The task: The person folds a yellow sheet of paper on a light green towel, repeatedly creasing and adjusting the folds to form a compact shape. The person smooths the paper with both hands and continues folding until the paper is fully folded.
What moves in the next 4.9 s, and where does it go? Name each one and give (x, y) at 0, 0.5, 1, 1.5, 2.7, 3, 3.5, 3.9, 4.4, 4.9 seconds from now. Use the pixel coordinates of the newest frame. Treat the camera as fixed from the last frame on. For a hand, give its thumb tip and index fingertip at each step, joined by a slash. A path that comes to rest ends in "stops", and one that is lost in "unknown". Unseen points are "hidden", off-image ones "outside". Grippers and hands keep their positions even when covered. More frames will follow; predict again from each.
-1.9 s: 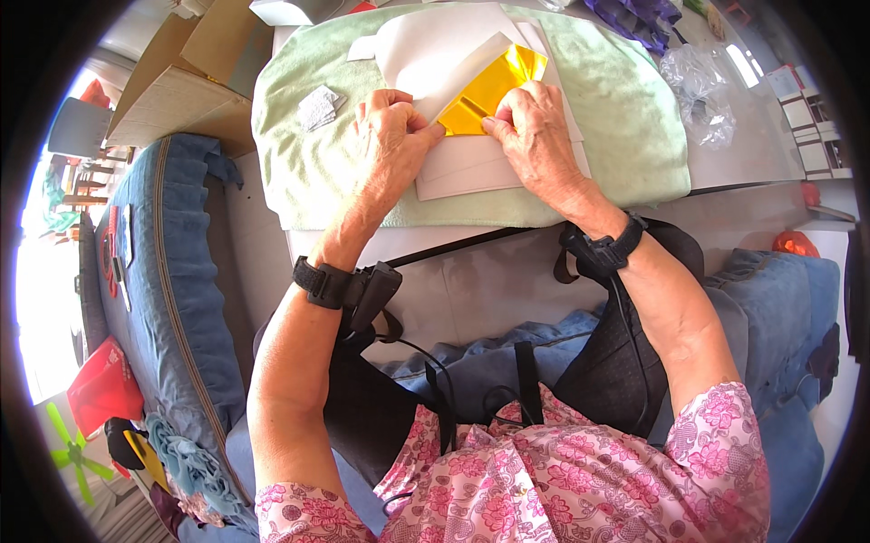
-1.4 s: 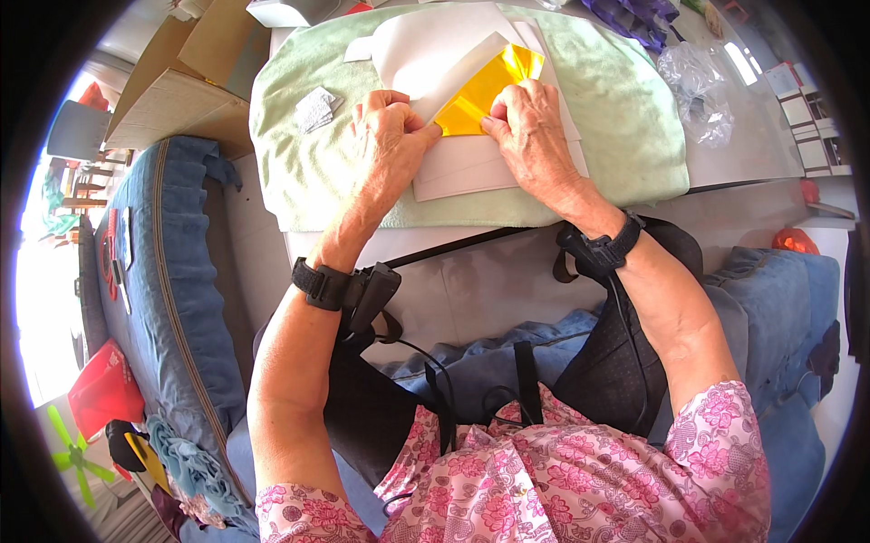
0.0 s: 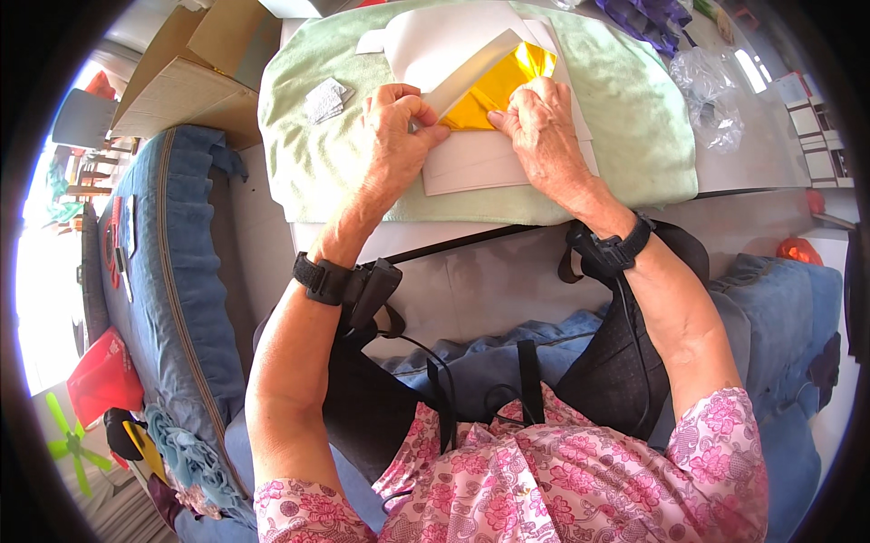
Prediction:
shiny yellow foil paper: (488, 83) (490, 81) (490, 82) (483, 81) (489, 77) (491, 78) (502, 86) (501, 95) (499, 100) (491, 108)
left hand: (441, 133)/(430, 126) (440, 128)/(428, 126) (442, 129)/(431, 127) (438, 127)/(427, 125) (498, 161)/(485, 120) (496, 163)/(483, 122) (485, 161)/(476, 123) (474, 156)/(472, 123) (463, 153)/(465, 121) (455, 148)/(462, 124)
right hand: (493, 114)/(511, 114) (492, 113)/(511, 111) (494, 115)/(510, 107) (495, 118)/(486, 100) (495, 115)/(487, 105) (511, 110)/(502, 93) (571, 93)/(563, 52) (573, 99)/(544, 64) (550, 107)/(540, 82) (534, 118)/(520, 101)

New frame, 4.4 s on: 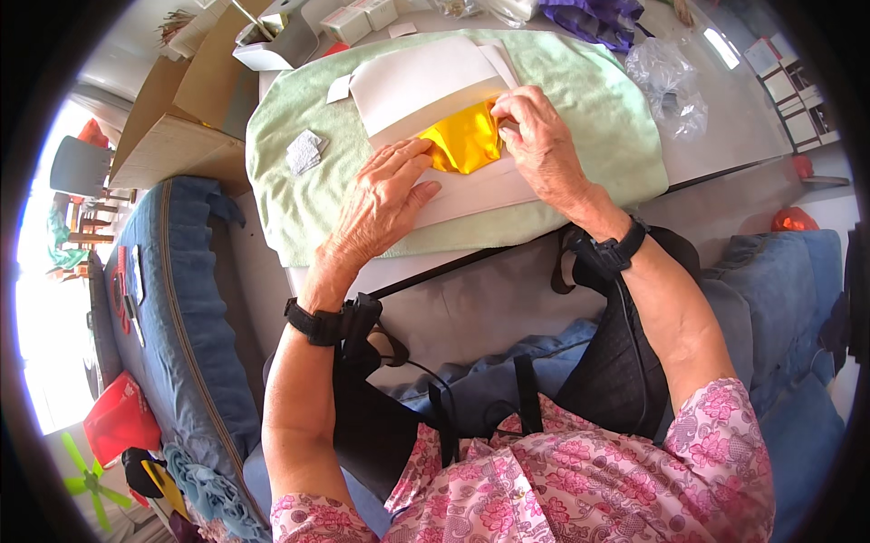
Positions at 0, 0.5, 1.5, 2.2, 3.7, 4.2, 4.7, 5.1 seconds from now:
shiny yellow foil paper: (459, 132) (454, 140) (455, 141) (459, 141) (455, 138) (458, 145) (457, 146) (445, 150)
left hand: (432, 187)/(430, 157) (424, 184)/(428, 160) (421, 163)/(429, 153) (412, 150)/(427, 143) (406, 150)/(403, 123) (407, 151)/(403, 140) (395, 157)/(401, 150) (390, 168)/(405, 152)
right hand: (510, 129)/(495, 108) (496, 143)/(480, 129) (489, 132)/(475, 128) (490, 124)/(477, 118) (490, 111)/(476, 93) (495, 116)/(485, 112) (494, 120)/(485, 120) (461, 169)/(436, 122)

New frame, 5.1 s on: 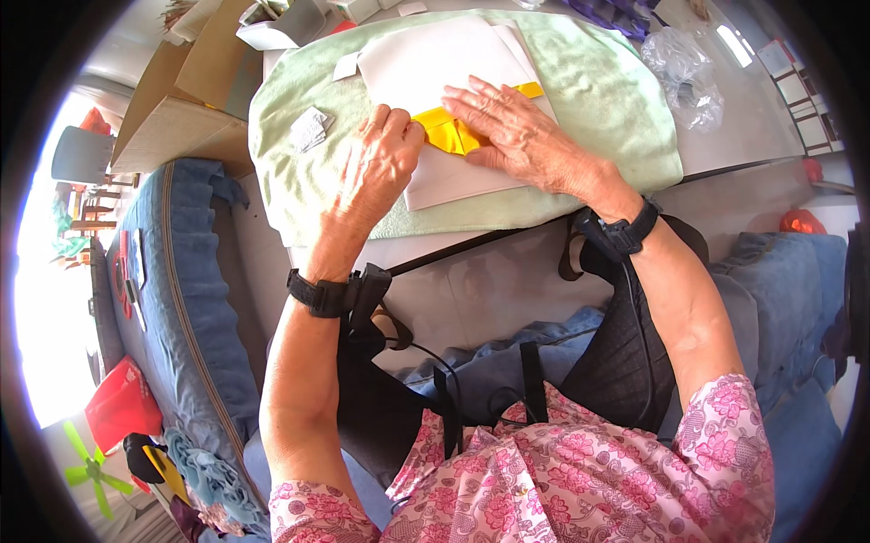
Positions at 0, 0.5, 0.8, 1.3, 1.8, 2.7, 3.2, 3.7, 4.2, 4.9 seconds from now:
shiny yellow foil paper: (455, 129) (464, 139) (465, 139) (448, 130) (462, 128) (465, 126) (463, 118) (458, 98) (441, 97) (443, 85)
left hand: (398, 146)/(414, 130) (460, 156)/(445, 112) (488, 163)/(452, 104) (456, 155)/(411, 108) unknown
right hand: (472, 148)/(447, 100) (464, 162)/(447, 109) (470, 156)/(448, 106) (452, 163)/(446, 106) (465, 168)/(473, 92) (485, 155)/(490, 86) (485, 137)/(489, 83) (522, 104)/(511, 81) (524, 68)/(515, 77) (489, 81)/(474, 85)

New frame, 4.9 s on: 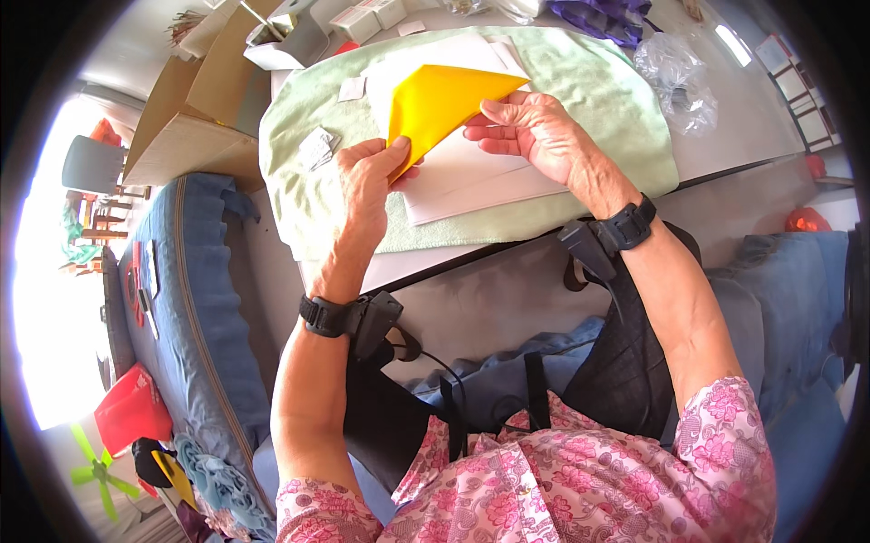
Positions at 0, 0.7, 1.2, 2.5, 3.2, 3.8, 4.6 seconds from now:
shiny yellow foil paper: (440, 105) (468, 92) (481, 83) (478, 84) (470, 88) (463, 83) (463, 82)
left hand: (403, 136)/(416, 150) (400, 111)/(435, 136) (424, 124)/(437, 147) (414, 123)/(439, 135) (423, 140)/(436, 148) (407, 139)/(421, 149) (408, 141)/(422, 152)
right hand: (483, 99)/(471, 103) (466, 104)/(465, 105) (476, 95)/(473, 98) (476, 95)/(473, 98) (469, 104)/(471, 96) (529, 59)/(520, 59) (529, 58)/(524, 50)

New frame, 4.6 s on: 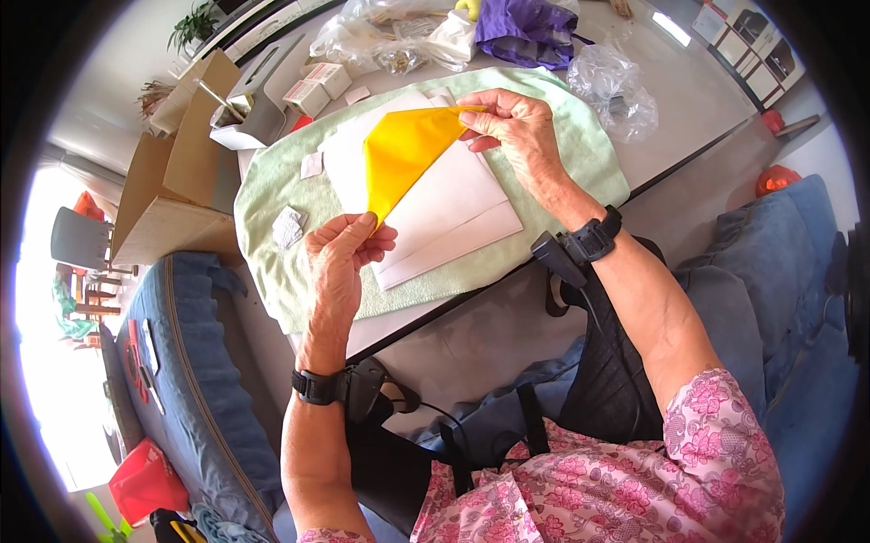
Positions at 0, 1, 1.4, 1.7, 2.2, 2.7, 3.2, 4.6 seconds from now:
shiny yellow foil paper: (406, 148) (405, 154) (408, 160) (405, 158) (397, 159) (401, 159) (409, 152) (393, 160)
left hand: (367, 212)/(381, 219) (363, 216)/(377, 220) (364, 217)/(377, 227) (365, 215)/(376, 233) (355, 213)/(368, 232) (358, 213)/(371, 231) (372, 210)/(387, 228) (394, 204)/(383, 212)
right hand: (462, 112)/(457, 104) (472, 116)/(463, 118) (472, 129)/(469, 137) (470, 129)/(467, 137) (466, 112)/(455, 124) (464, 130)/(454, 124) (463, 124)/(457, 121) (398, 185)/(407, 202)

